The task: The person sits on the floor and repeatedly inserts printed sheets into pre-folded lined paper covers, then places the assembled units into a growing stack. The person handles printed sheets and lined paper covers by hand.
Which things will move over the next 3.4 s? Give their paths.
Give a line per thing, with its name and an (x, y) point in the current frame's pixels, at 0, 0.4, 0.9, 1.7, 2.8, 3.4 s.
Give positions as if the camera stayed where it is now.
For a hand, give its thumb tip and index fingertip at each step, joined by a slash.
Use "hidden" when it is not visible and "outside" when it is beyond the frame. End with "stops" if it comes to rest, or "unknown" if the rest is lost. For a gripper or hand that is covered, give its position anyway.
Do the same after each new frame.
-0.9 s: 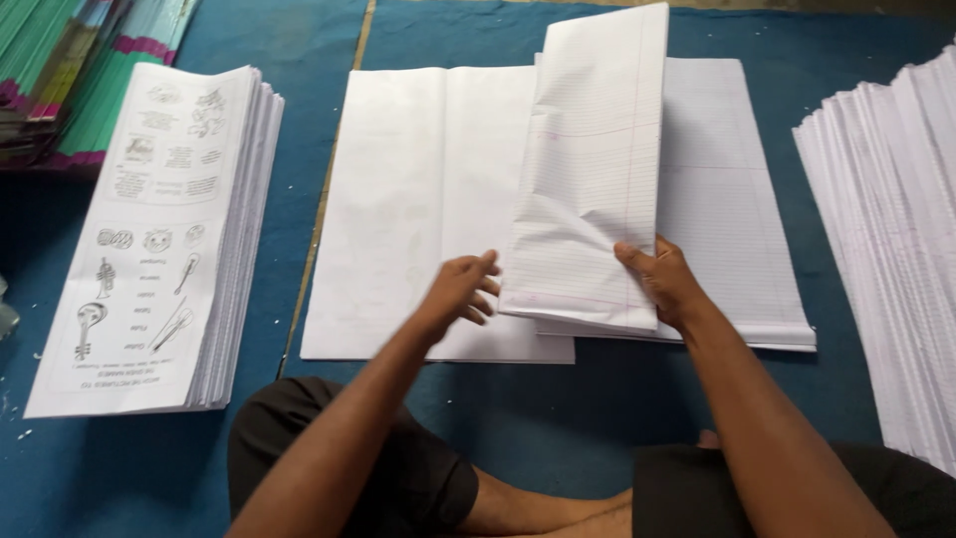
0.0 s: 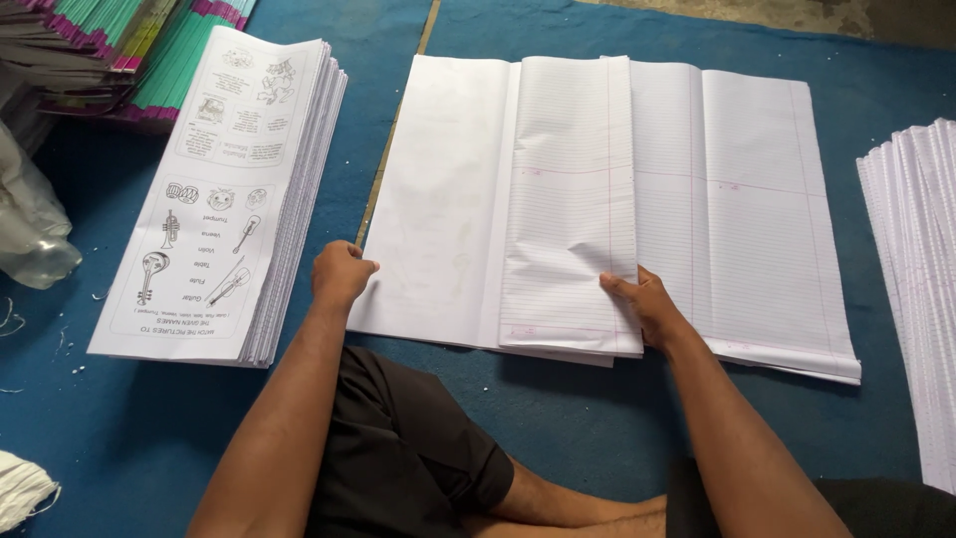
folded lined paper bundle: (572, 205) (572, 203) (570, 203) (570, 199) (564, 198) (599, 201)
white sheet with printed pictures: (496, 203) (499, 202) (497, 201) (496, 198) (481, 190) (528, 192)
left hand: (377, 266)/(357, 256) (375, 263)/(362, 253) (376, 264)/(362, 257) (372, 248)/(371, 252) (467, 206)/(481, 202) (572, 239)/(570, 248)

